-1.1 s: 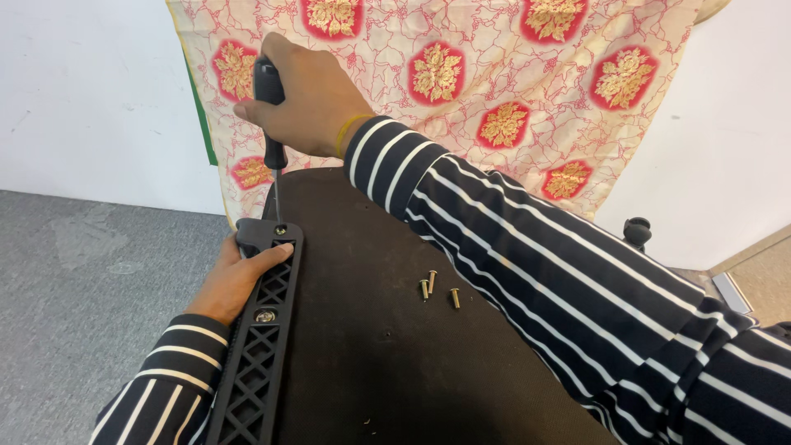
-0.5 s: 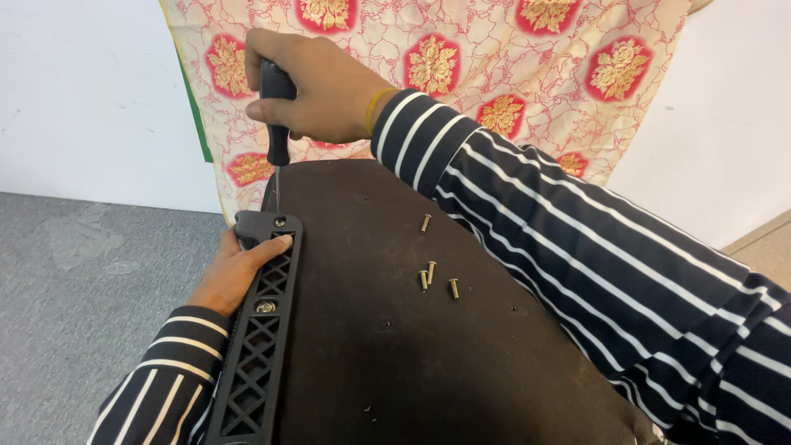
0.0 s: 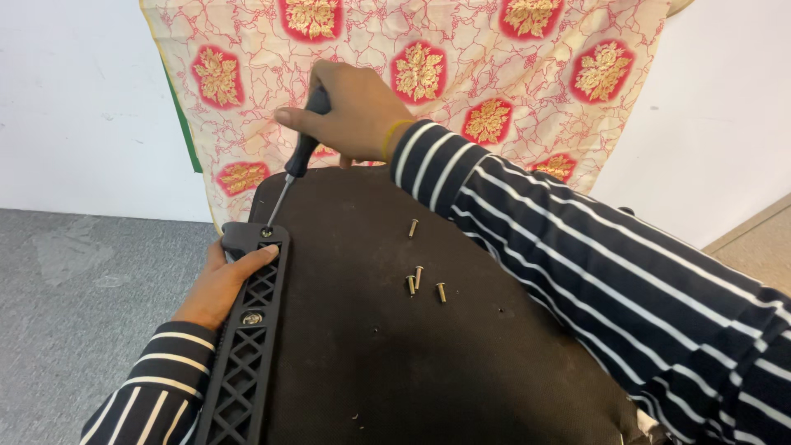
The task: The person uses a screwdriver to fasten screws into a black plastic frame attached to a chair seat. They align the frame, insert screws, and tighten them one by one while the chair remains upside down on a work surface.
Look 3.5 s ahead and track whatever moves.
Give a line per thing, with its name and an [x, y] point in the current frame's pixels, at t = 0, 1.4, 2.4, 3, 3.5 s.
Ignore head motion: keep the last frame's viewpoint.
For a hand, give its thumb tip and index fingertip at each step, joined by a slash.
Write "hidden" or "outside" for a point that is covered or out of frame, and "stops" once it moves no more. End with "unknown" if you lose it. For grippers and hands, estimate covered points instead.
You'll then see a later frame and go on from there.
black-handled screwdriver: [300, 156] [456, 174] [460, 177] [570, 115] [372, 248]
left hand: [268, 249]/[239, 241] [275, 369]/[219, 296] [179, 441]/[169, 357] outside/[169, 357] outside/[178, 364]
right hand: [286, 115]/[325, 112] [459, 207]/[477, 203] [463, 198]/[478, 208] [577, 131]/[560, 137] [395, 203]/[404, 142]

